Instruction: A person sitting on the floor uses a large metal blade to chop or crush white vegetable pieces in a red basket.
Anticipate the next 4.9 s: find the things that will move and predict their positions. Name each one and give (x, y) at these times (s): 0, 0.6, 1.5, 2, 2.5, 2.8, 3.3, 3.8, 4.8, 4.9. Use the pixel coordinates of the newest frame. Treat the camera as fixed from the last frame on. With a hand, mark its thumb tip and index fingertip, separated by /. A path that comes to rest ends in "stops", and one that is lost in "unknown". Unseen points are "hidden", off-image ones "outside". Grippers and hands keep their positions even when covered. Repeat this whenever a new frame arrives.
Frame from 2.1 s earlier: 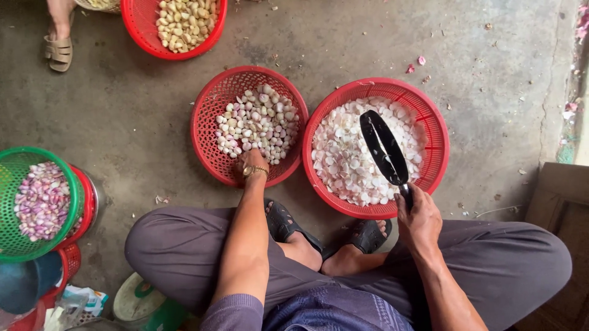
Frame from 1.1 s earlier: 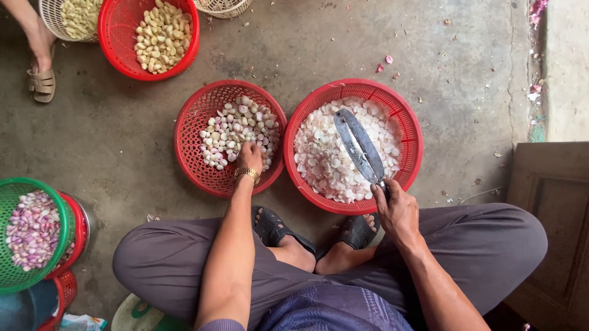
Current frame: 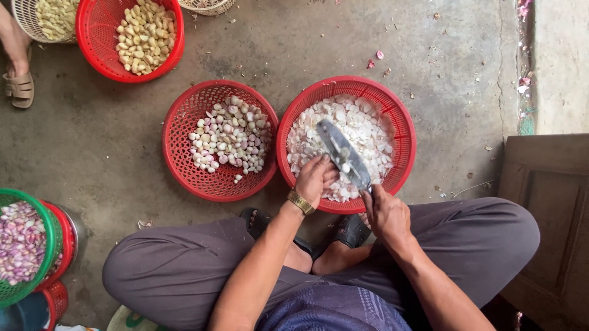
metal slicing knife with black handle: (345, 157) (342, 161) (338, 163) (343, 160) (359, 152) (355, 157) (346, 157) (330, 171) (338, 166) (337, 165)
left hand: (329, 151)/(332, 161) (332, 154)/(333, 162) (321, 149)/(322, 155) (333, 154)/(333, 159) (278, 144)/(278, 139) (239, 167)/(235, 161) (255, 134)/(255, 134) (303, 153)/(305, 141) (319, 146)/(319, 148) (319, 147)/(321, 151)
right hand: (363, 195)/(370, 194) (361, 197)/(368, 194) (359, 202)/(367, 197) (361, 199)/(370, 195) (371, 192)/(381, 191) (369, 194)/(378, 193) (361, 196)/(368, 193) (357, 206)/(363, 198) stops

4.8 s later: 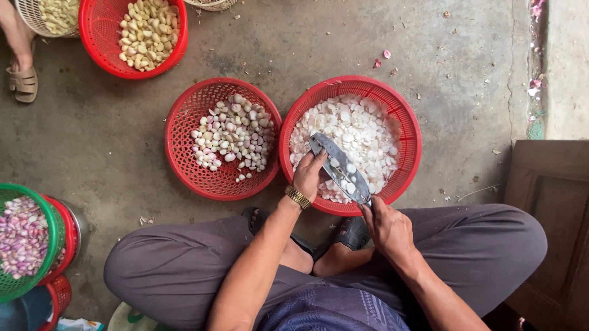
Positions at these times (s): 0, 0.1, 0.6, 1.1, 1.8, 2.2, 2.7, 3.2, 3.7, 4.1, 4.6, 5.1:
metal slicing knife with black handle: (341, 169) (341, 168) (347, 161) (344, 166) (345, 166) (346, 164) (346, 168) (356, 157) (364, 151) (362, 156) (356, 157) (337, 167)
left hand: (322, 149)/(323, 150) (322, 150)/(325, 153) (339, 159)/(334, 164) (328, 151)/(332, 169) (331, 152)/(333, 166) (341, 157)/(341, 163) (328, 156)/(332, 165) (346, 168)/(346, 168) (294, 152)/(295, 150) (219, 167)/(207, 156) (237, 161)/(234, 163) (284, 142)/(295, 149)
right hand: (363, 208)/(371, 203) (362, 208)/(371, 202) (364, 200)/(372, 198) (364, 206)/(373, 202) (364, 205)/(373, 201) (364, 203)/(372, 202) (367, 208)/(376, 204) (369, 196)/(379, 194) (375, 193)/(384, 194) (373, 196)/(382, 198) (368, 196)/(377, 197) (360, 207)/(367, 200)

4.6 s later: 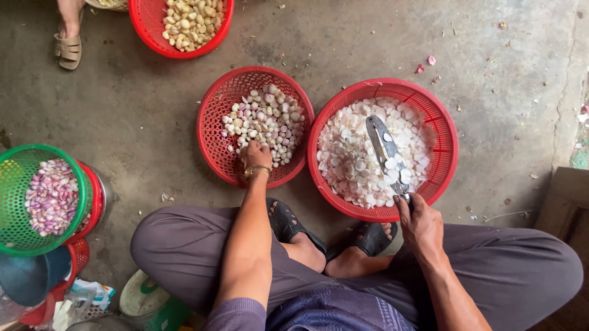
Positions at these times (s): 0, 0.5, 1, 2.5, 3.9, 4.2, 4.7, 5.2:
metal slicing knife with black handle: (388, 157) (367, 165) (360, 172) (374, 169) (381, 165) (383, 165) (380, 162) (363, 168)
left hand: (264, 147)/(260, 148) (317, 133)/(326, 141) (348, 154)/(356, 151) (359, 152)/(359, 160) (365, 167)/(365, 166) (273, 160)/(270, 155) (277, 132)/(281, 126) (341, 152)/(344, 144)
right hand: (396, 198)/(404, 201) (387, 208)/(394, 202) (383, 212)/(390, 206) (390, 212)/(399, 210) (393, 205)/(400, 209) (394, 204)/(400, 205) (391, 204)/(395, 205) (386, 210)/(392, 204)

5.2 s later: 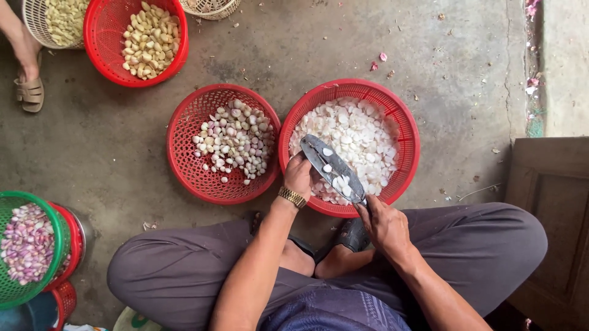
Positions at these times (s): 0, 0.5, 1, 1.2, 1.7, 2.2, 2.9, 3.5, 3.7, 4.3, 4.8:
metal slicing knife with black handle: (333, 170) (340, 168) (349, 157) (346, 167) (353, 157) (352, 157) (355, 156) (351, 160) (350, 159) (341, 165) (344, 160)
left hand: (312, 157)/(314, 149) (321, 161)/(327, 157) (336, 161)/(340, 164) (328, 150)/(333, 158) (339, 159)/(345, 167) (340, 160)/(343, 170) (343, 183)/(345, 173) (250, 177)/(248, 178) (244, 154)/(246, 156) (299, 149)/(309, 152) (329, 158)/(332, 165)
right hand: (359, 207)/(366, 200) (360, 207)/(369, 204) (365, 198)/(372, 201) (364, 206)/(371, 204) (369, 197)/(377, 199) (368, 198)/(377, 199) (369, 197)/(378, 198) (364, 196)/(373, 199) stops

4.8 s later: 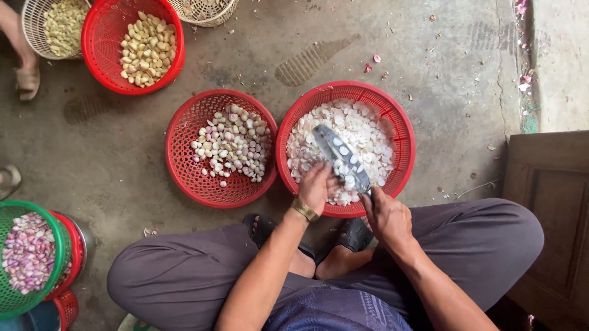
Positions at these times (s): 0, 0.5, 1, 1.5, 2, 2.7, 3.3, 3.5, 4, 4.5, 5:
metal slicing knife with black handle: (343, 160) (345, 159) (342, 166) (355, 153) (337, 169) (355, 159) (350, 161) (337, 168) (332, 172) (349, 156) (340, 170)
peeled shallot: hidden hidden hidden hidden hidden hidden (236, 165) (250, 165) (290, 165) (340, 166) hidden
left hand: (329, 158)/(331, 165) (335, 159)/(338, 172) (325, 155)/(327, 167) (333, 167)/(332, 165) (313, 148)/(318, 157) (273, 148)/(274, 147) (243, 164)/(235, 163) (263, 148)/(262, 145) (310, 157)/(314, 153) (329, 166)/(335, 160) (319, 143)/(324, 145)
right hand: (363, 199)/(372, 195) (364, 198)/(372, 196) (364, 206)/(372, 199) (369, 194)/(379, 194) (361, 207)/(370, 198) (368, 198)/(378, 200) (367, 199)/(373, 199) (359, 204)/(367, 201) (358, 207)/(364, 200) (364, 193)/(374, 197) (362, 207)/(371, 208)

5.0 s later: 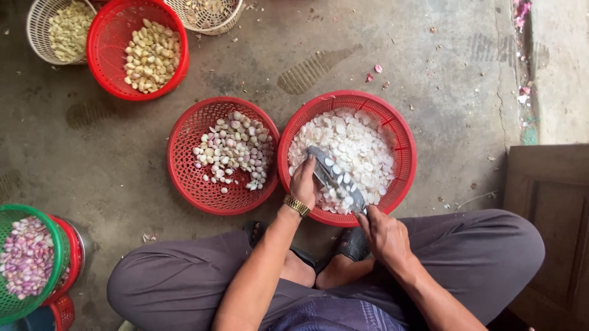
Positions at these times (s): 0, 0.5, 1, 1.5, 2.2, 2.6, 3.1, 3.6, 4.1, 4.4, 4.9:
metal slicing knife with black handle: (337, 180) (335, 179) (338, 178) (344, 171) (348, 170) (349, 173) (349, 176) (340, 172) (340, 171) (340, 172) (335, 176)
left hand: (316, 154)/(321, 156) (317, 159)/(324, 176) (323, 165)/(322, 171) (333, 163)/(333, 176) (326, 172)/(333, 179) (322, 168)/(324, 166) (226, 197)/(225, 197) (255, 152)/(261, 155) (302, 160)/(307, 162) (299, 161)/(303, 159) (314, 162)/(320, 169)
right hand: (360, 218)/(368, 218) (359, 215)/(367, 212) (361, 217)/(369, 214) (363, 210)/(371, 209) (366, 206)/(374, 204) (365, 208)/(375, 202) (367, 212)/(375, 207) (360, 210)/(368, 204) (359, 210)/(367, 203) (361, 209)/(368, 201) (355, 212)/(363, 205)

